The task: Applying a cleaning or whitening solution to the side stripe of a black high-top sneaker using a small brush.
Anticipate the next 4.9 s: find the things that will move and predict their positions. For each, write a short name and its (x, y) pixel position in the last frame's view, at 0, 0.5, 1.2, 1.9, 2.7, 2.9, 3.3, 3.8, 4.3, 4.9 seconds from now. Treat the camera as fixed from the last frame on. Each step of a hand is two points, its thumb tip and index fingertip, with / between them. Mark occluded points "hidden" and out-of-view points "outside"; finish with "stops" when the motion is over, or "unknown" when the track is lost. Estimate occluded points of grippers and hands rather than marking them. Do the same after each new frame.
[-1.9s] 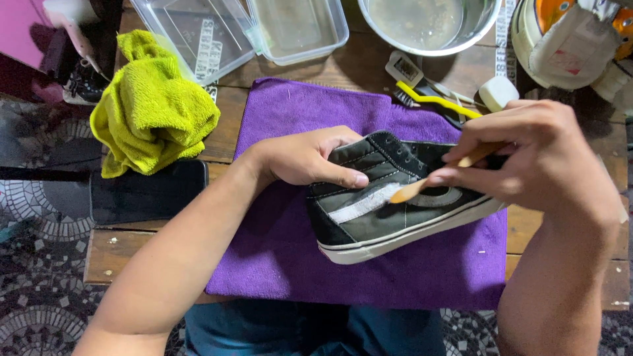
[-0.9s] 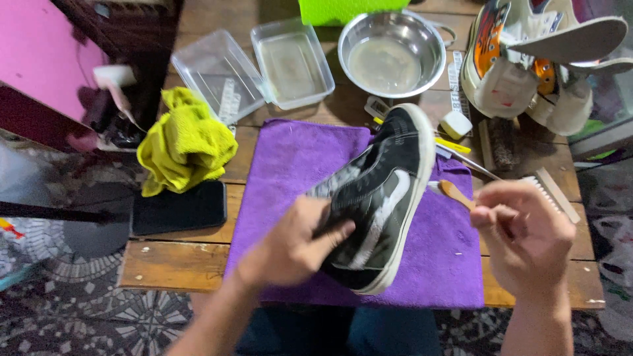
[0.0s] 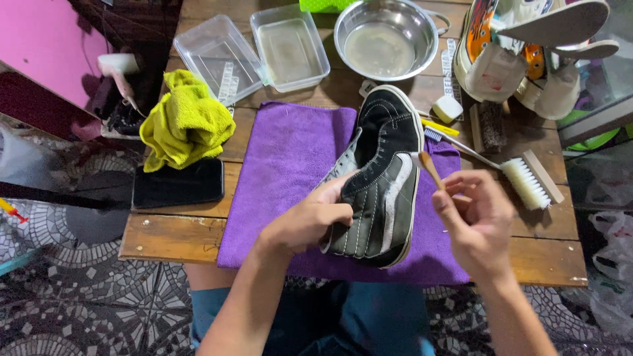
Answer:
black high-top sneaker: (381, 183) (360, 185) stops
wooden toothbrush: (439, 183) (403, 198) (399, 184) (390, 188) (386, 204) (386, 196) (385, 196) (379, 194) (379, 196) (383, 180)
left hand: (351, 220)/(384, 181) (345, 205)/(357, 190) (316, 217)/(328, 200) (321, 209)/(334, 195) (319, 215)/(333, 200) (312, 214)/(332, 199) (328, 202)/(345, 201) (325, 225)/(333, 217) (323, 225)/(321, 226) (325, 221)/(336, 205)
right hand: (435, 196)/(446, 188) (385, 217)/(403, 189) (408, 190)/(416, 198) (409, 192)/(403, 201) (400, 203)/(403, 216) (393, 202)/(404, 216) (400, 198)/(401, 206) (388, 191)/(394, 200) (384, 192)/(396, 201) (393, 176)/(401, 188)

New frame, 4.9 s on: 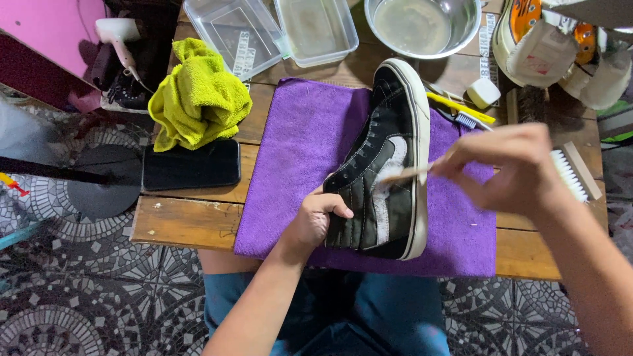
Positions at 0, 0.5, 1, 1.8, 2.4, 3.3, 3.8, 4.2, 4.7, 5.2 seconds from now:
wooden toothbrush: (421, 170) (417, 184) (419, 179) (437, 147) (432, 162) (413, 199) (409, 237) (416, 203) (411, 226) (411, 236)
left hand: (349, 209)/(360, 193) (349, 211)/(352, 198) (347, 213)/(352, 205) (348, 212)/(355, 199) (347, 212)/(346, 209) (343, 212)/(341, 205) (346, 216)/(342, 221) (346, 209)/(335, 208) (341, 212)/(330, 216) (346, 216)/(342, 221)
right hand: (433, 167)/(442, 180) (425, 178)/(429, 189) (428, 176)/(438, 189) (446, 145)/(460, 152) (439, 160)/(453, 165) (421, 192)/(425, 203) (417, 233)/(418, 242) (430, 191)/(442, 208) (425, 216)/(430, 225) (415, 231)/(429, 245)

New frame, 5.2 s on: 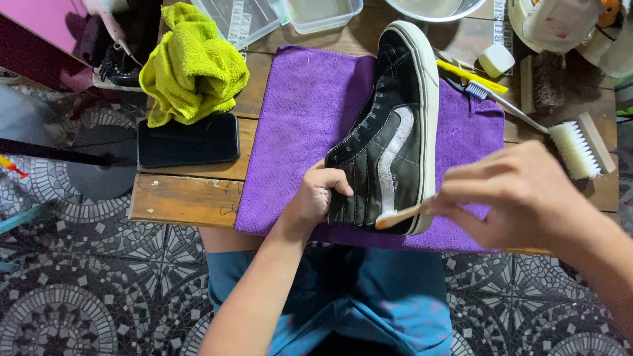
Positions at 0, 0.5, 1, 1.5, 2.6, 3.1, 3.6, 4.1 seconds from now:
black high-top sneaker: (393, 135) (392, 136) (393, 136) (394, 134) (429, 130) (413, 70) (397, 71) (402, 109)
wooden toothbrush: (419, 210) (418, 213) (420, 212) (418, 209) outside outside outside outside
left hand: (350, 193)/(346, 197) (350, 190)/(343, 196) (352, 190)/(348, 196) (350, 189)/(346, 194) (415, 153)/(439, 125) (379, 96)/(416, 38) (376, 89)/(387, 53) (393, 100)/(397, 74)
right hand: (424, 205)/(438, 219) (431, 206)/(430, 218) (432, 203)/(437, 214) (424, 207)/(428, 220) outside outside (492, 1)/outside (493, 7)/outside

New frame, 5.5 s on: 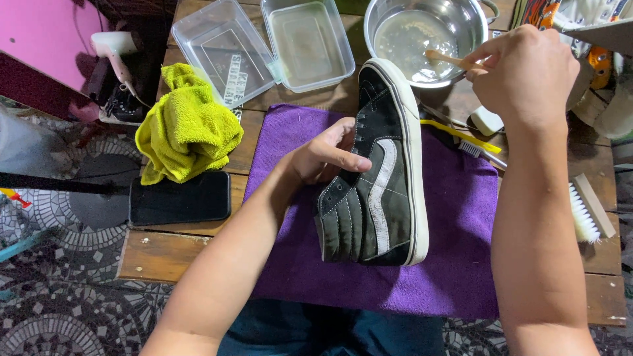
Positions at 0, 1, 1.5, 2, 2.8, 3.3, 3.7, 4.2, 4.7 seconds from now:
wooden toothbrush: (463, 63) (493, 54) (485, 69) (537, 65) (460, 164) (432, 178) (420, 165) (411, 188) (421, 148)
left hand: (363, 163)/(378, 135) (375, 159)/(386, 149) (376, 162)/(373, 161) (371, 165)/(365, 158) (369, 162)/(361, 164) (372, 168)/(369, 167) (372, 172)/(375, 167) (375, 175)/(364, 174) (370, 174)/(352, 168)
right hand: (471, 68)/(470, 55) (503, 62)/(505, 49) (504, 76)/(501, 60) (531, 70)/(550, 100) (453, 152)/(490, 148) (433, 151)/(460, 167) (423, 134)/(446, 160) (407, 171)/(444, 178) (428, 117)/(457, 148)

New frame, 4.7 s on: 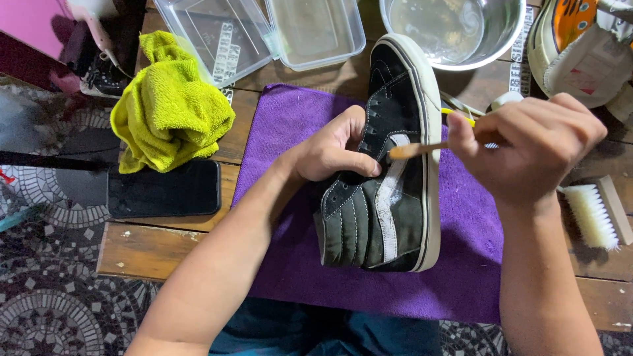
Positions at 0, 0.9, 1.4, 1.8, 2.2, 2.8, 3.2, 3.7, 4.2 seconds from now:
black high-top sneaker: (390, 166) (392, 168) (394, 170) (390, 169) (391, 170) (391, 170) (390, 171) (386, 175) (380, 177)
wooden toothbrush: (440, 145) (438, 141) (428, 186) (423, 183) (435, 150) (430, 161) (458, 155) (356, 15) (340, 10)
left hand: (379, 173)/(359, 164) (381, 175)/(369, 163) (381, 177)/(378, 161) (378, 176)/(376, 166) (379, 176)/(360, 160) (381, 178)/(385, 169) (380, 179)/(383, 170) (370, 174)/(380, 155) (367, 171)/(364, 166)
right hand: (454, 111)/(481, 147) (451, 109)/(476, 137) (430, 169)/(470, 177) (426, 163)/(462, 172) (452, 125)/(482, 146) (443, 133)/(470, 154) (461, 123)/(482, 145) (400, 45)/(385, 36) (385, 23)/(399, 22)

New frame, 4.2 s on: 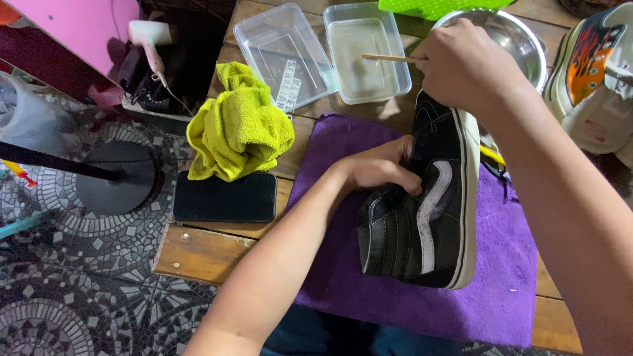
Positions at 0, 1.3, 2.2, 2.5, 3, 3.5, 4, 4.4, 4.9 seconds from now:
wooden toothbrush: (401, 58) (357, 93) (402, 71) (400, 77) (400, 70) (404, 69) (421, 67) (372, 74) (344, 98)
clear plastic container with hinged lid: (324, 55) (325, 57) (335, 64) stops
left hand: (415, 192)/(412, 188) (420, 189)/(412, 160) (420, 194)/(415, 187) (420, 194)/(407, 186) (421, 192)/(419, 186) (421, 191)/(424, 184) (415, 190)/(406, 184) (418, 188)/(416, 172) (417, 190)/(397, 176)
right hand: (436, 71)/(452, 72) (409, 106)/(403, 109) (451, 82)/(459, 70) (443, 79)/(419, 74) (429, 66)/(419, 66) (433, 67)/(424, 64) (470, 73)/(453, 69) (402, 72)/(396, 70) (368, 98)/(366, 103)

